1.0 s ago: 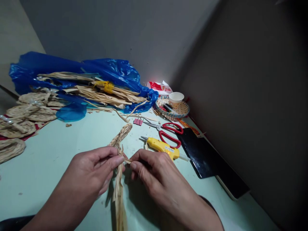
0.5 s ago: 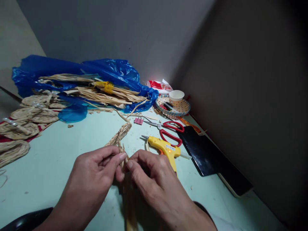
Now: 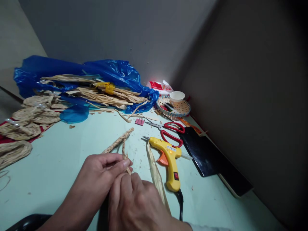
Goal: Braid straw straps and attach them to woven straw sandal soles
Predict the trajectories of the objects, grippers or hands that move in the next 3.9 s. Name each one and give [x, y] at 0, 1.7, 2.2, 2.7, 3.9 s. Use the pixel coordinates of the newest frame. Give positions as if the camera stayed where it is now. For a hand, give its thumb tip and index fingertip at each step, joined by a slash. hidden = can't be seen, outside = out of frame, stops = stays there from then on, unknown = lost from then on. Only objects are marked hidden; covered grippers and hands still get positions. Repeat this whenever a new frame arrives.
woven straw sandal sole with braided strap: [120, 141] [118, 145] [117, 148] [124, 135] [119, 139]
right hand: [114, 191]/[112, 178] [119, 168]/[118, 184] [118, 162]/[123, 188] [127, 154]/[129, 165] [130, 169]/[131, 172]

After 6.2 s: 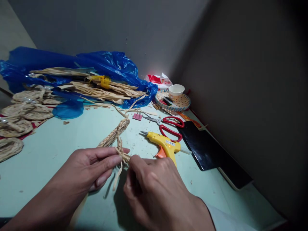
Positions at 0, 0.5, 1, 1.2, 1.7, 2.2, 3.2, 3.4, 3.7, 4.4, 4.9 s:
woven straw sandal sole with braided strap: [116, 134] [116, 134] [113, 134] [114, 133] [115, 137] [121, 138] [122, 136] [126, 134] [127, 135] [127, 136] [129, 133]
right hand: [129, 180]/[131, 181] [135, 188]/[129, 185] [128, 167]/[132, 166] [132, 163]/[139, 180] [125, 186]/[123, 187] [124, 197]/[119, 178] [110, 158]/[115, 176] [122, 154]/[124, 165] [122, 151]/[125, 160] [121, 151]/[120, 163] [125, 149]/[129, 157]

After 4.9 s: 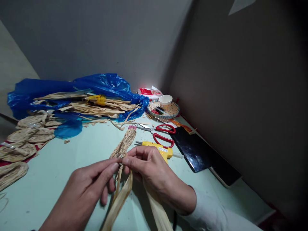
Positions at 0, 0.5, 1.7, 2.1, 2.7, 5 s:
left hand: [120, 164]/[123, 169] [132, 164]/[129, 170] [129, 169]/[122, 177] [124, 163]/[119, 169] [125, 162]/[117, 159] unknown
right hand: [120, 160]/[124, 167] [122, 166]/[126, 162] [118, 186]/[120, 193] [105, 205]/[110, 202] [113, 170]/[118, 175] [125, 159]/[131, 159]

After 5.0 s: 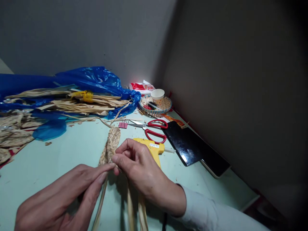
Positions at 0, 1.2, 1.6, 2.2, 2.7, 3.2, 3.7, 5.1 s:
woven straw sandal sole with braided strap: [110, 149] [112, 146] [107, 145] [113, 147] [101, 148] [103, 148] [101, 149] [96, 150]
right hand: [111, 158]/[117, 158] [112, 147]/[123, 150] [107, 151]/[117, 153] [99, 159]/[116, 160] [95, 164]/[112, 165] [109, 170]/[104, 168] [113, 170]/[115, 177] [94, 209]/[98, 219]

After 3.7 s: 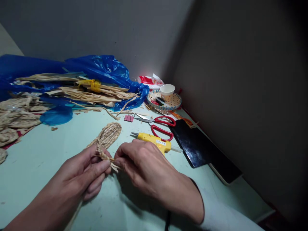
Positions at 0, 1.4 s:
right hand: [117, 162]/[119, 170] [96, 199]/[99, 210]

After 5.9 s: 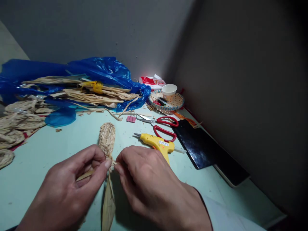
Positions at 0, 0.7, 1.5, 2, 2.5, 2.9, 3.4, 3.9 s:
woven straw sandal sole with braided strap: [107, 142] [107, 141] [107, 141] [107, 139] [111, 141] [110, 141] [108, 141] [116, 142]
left hand: [111, 161]/[103, 171] [112, 162]/[109, 168] [112, 160]/[107, 160] [114, 154]/[107, 159] [116, 159]/[108, 174] [116, 159]/[107, 173] [118, 162]/[108, 172] [117, 166]/[112, 164]
right hand: [117, 168]/[121, 180] [112, 172]/[103, 196] [105, 197]/[107, 194] [90, 194]/[110, 193] [100, 183]/[117, 178] [106, 177]/[122, 184] [122, 166]/[119, 176] [104, 162]/[122, 164]

